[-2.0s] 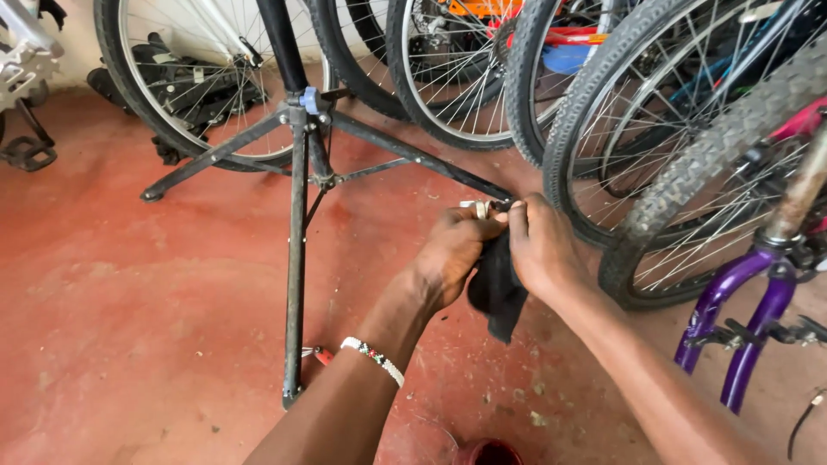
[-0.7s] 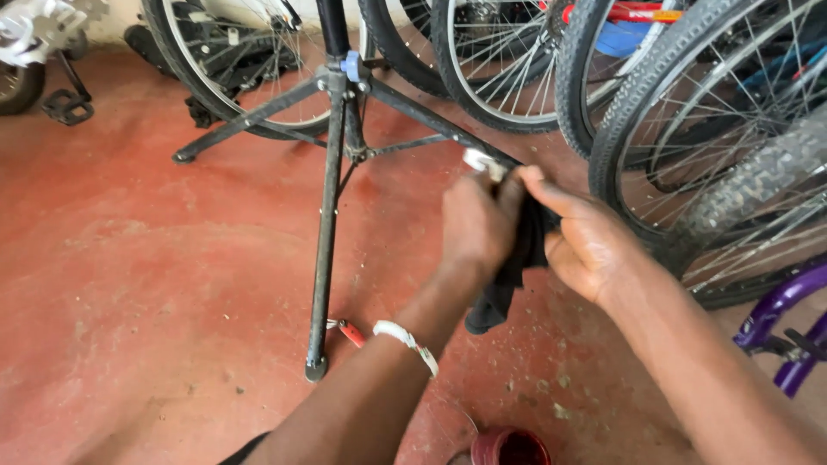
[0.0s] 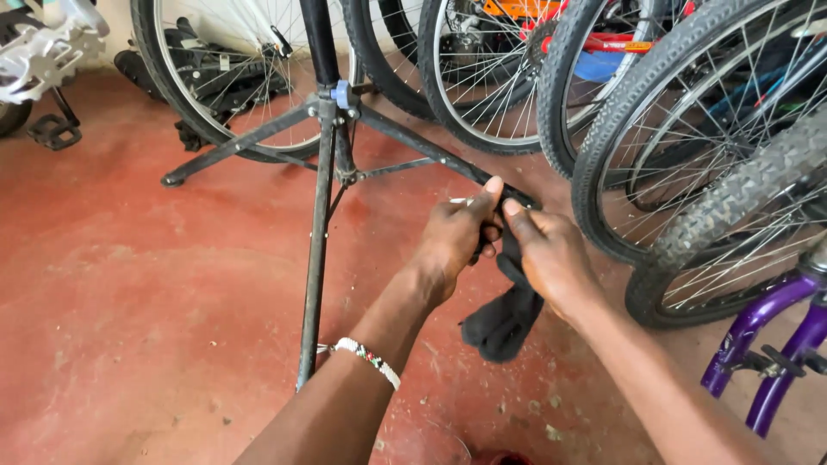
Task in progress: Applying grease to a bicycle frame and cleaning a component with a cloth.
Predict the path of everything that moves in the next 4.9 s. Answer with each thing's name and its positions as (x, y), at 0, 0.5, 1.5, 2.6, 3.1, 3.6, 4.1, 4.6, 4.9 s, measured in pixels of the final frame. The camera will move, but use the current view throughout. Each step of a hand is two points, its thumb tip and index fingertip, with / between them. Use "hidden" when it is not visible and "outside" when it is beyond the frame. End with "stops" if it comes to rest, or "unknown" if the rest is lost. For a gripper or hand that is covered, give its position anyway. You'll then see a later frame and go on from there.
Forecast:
black cloth: (508, 294) (506, 272) (493, 259) (536, 283) (536, 290) (525, 292) (531, 300) (526, 255) (524, 264)
bunch of small metal headset rings and parts: (468, 204) (461, 201) (467, 204) (495, 220) (481, 218) (482, 209) (467, 214) (482, 226) (485, 230)
left hand: (495, 182)/(499, 225) (502, 208)/(486, 218) (479, 209)/(487, 217) (508, 215)/(508, 227) (497, 225)/(499, 226) (494, 196)/(498, 202) (463, 172)/(487, 172) (484, 188)/(516, 203) (493, 194)/(513, 215)
right hand: (500, 202)/(498, 242) (500, 206)/(501, 213) (487, 209)/(496, 198) (522, 220)/(506, 205) (509, 231)/(508, 219) (505, 216)/(501, 224) (506, 214)/(505, 237) (539, 224)/(542, 192) (514, 205)/(509, 184)

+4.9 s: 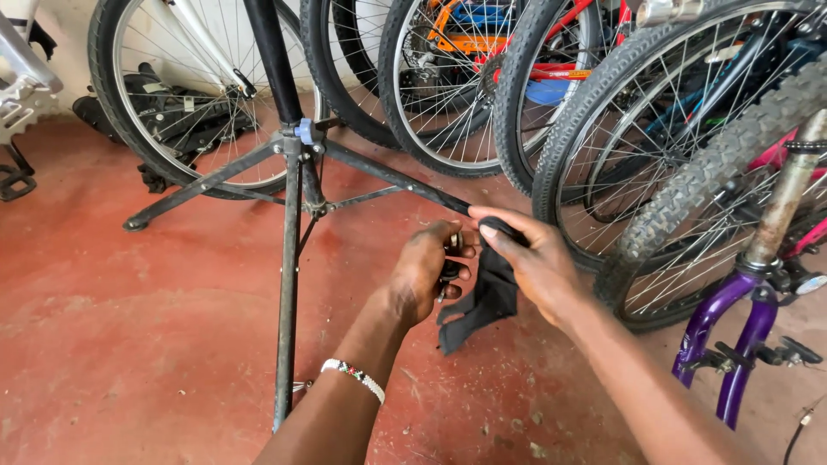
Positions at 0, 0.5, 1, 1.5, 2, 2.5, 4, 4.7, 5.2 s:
black cloth: (488, 287) (493, 260) (474, 274) (481, 265) (486, 311) (477, 274) (486, 285) (481, 251) (470, 276)
bunch of small metal headset rings and parts: (451, 256) (443, 251) (455, 258) (435, 248) (453, 239) (444, 254) (453, 235) (444, 236) (424, 235)
left hand: (456, 221)/(477, 239) (456, 215)/(471, 219) (463, 212)/(484, 223) (450, 219)/(462, 221) (477, 240)/(477, 239) (472, 221)/(462, 245) (482, 245)/(484, 240) (471, 233)/(463, 235) (446, 248)/(453, 239)
right hand: (474, 231)/(468, 211) (517, 207)/(494, 218) (476, 244)/(476, 229) (503, 222)/(495, 221) (491, 237)/(487, 236) (486, 243)/(483, 236) (496, 229)/(491, 255) (479, 221)/(476, 215) (462, 252)/(468, 243)

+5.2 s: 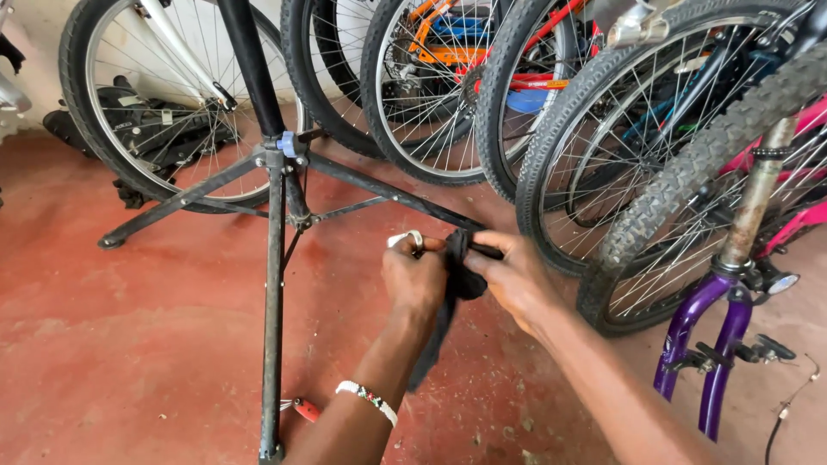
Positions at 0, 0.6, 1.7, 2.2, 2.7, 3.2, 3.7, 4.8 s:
black cloth: (456, 282) (465, 280) (467, 313) (472, 303) (489, 299) (482, 311) (496, 272) (494, 264)
bunch of small metal headset rings and parts: (410, 242) (437, 241) (440, 256) (434, 256) (447, 256) (465, 267) (447, 270) (474, 253)
left hand: (432, 254)/(439, 245) (450, 229)/(454, 226) (438, 220)/(445, 228) (392, 208)/(453, 217) (425, 209)/(469, 215) (455, 202)/(483, 257) (446, 219)/(472, 255) (474, 237)/(479, 255)
right hand: (447, 258)/(453, 249) (473, 238)/(463, 241) (477, 235)/(467, 246) (485, 236)/(492, 247) (493, 236)/(483, 243) (469, 248)/(463, 258) (539, 217)/(513, 224) (489, 221)/(481, 224)

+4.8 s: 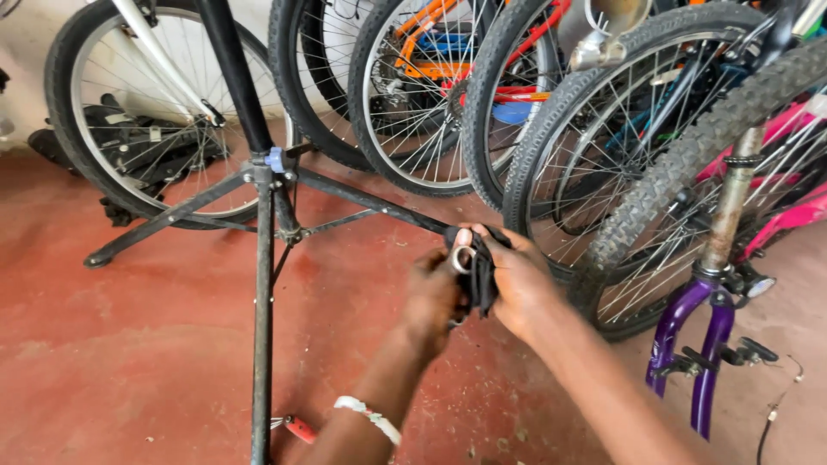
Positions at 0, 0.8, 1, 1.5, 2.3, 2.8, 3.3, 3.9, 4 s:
black cloth: (481, 271) (472, 334) (476, 320) (464, 307) (488, 294) (497, 311) (468, 313) (472, 310) (472, 321)
bunch of small metal headset rings and parts: (461, 261) (481, 273) (439, 259) (451, 274) (469, 281) (463, 257) (455, 268) (441, 261) (442, 260)
left hand: (460, 245)/(466, 263) (478, 273)/(490, 261) (438, 244)/(456, 246) (455, 264)/(465, 264) (453, 246)/(470, 272) (452, 257)/(459, 266) (447, 270)/(462, 271) (444, 259)/(454, 252) (457, 265)/(468, 257)
right hand: (473, 228)/(466, 231) (501, 245)/(498, 259) (506, 232)/(503, 252) (457, 258)/(470, 262) (474, 227)/(481, 245) (473, 233)/(482, 265) (455, 253)/(472, 264) (465, 257)/(468, 259) (470, 256)/(481, 265)

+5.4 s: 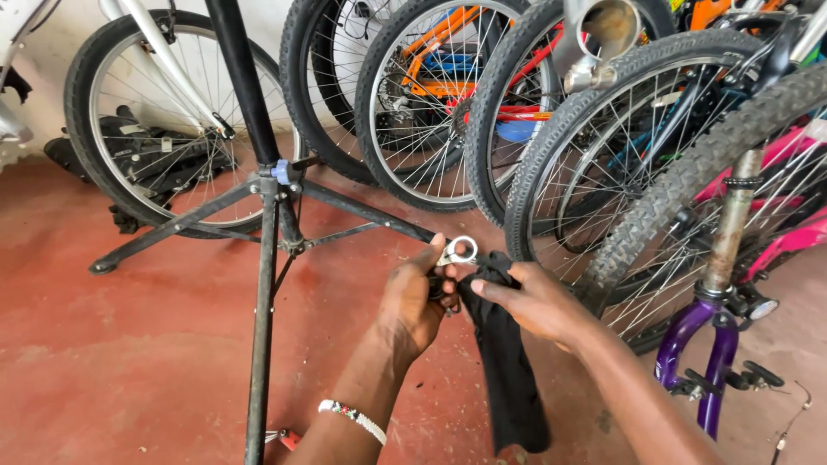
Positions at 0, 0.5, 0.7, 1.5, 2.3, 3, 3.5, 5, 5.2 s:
black cloth: (504, 351) (479, 317) (492, 331) (460, 356) (466, 323) (476, 311) (473, 350) (481, 317) (481, 314)
bunch of small metal headset rings and parts: (456, 253) (456, 260) (456, 275) hidden (470, 250) (462, 260) hidden (473, 249) (474, 251)
left hand: (437, 236)/(449, 255) (437, 233)/(452, 270) (449, 246)/(449, 287) (456, 246)/(463, 277) (464, 261)/(467, 252) (447, 260)/(462, 266) (461, 258)/(474, 278) (461, 244)/(473, 228) (458, 244)/(472, 229)
right hand: (468, 279)/(486, 297) (478, 244)/(471, 248) (465, 268)/(459, 254) (469, 268)/(469, 278) (493, 256)/(484, 270) (464, 270)/(460, 260) (468, 262)/(471, 256) (476, 253)/(490, 242) (462, 247)/(475, 245)

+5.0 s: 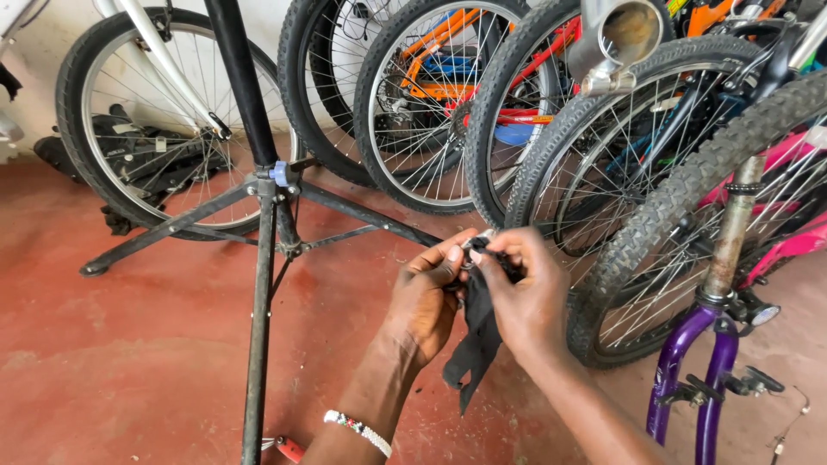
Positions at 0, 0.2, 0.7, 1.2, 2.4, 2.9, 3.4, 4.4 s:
black cloth: (479, 320) (479, 317) (484, 330) (480, 325) (462, 317) (457, 301) (476, 360) (461, 335)
bunch of small metal headset rings and parts: (472, 252) (472, 254) (472, 257) (462, 247) (446, 266) (458, 288) (464, 269) (464, 280)
left hand: (459, 247)/(471, 231) (456, 247)/(471, 232) (453, 250)/(469, 239) (445, 244)/(455, 231) (445, 263)/(455, 247) (450, 276)/(443, 256) (453, 246)/(456, 263) (453, 246)/(467, 276)
right hand: (474, 256)/(488, 245) (461, 250)/(473, 248) (459, 261)/(461, 263) (466, 260)/(474, 249) (456, 242)/(465, 249) (457, 255)/(458, 252) (485, 247)/(474, 285) (446, 275)/(446, 268)

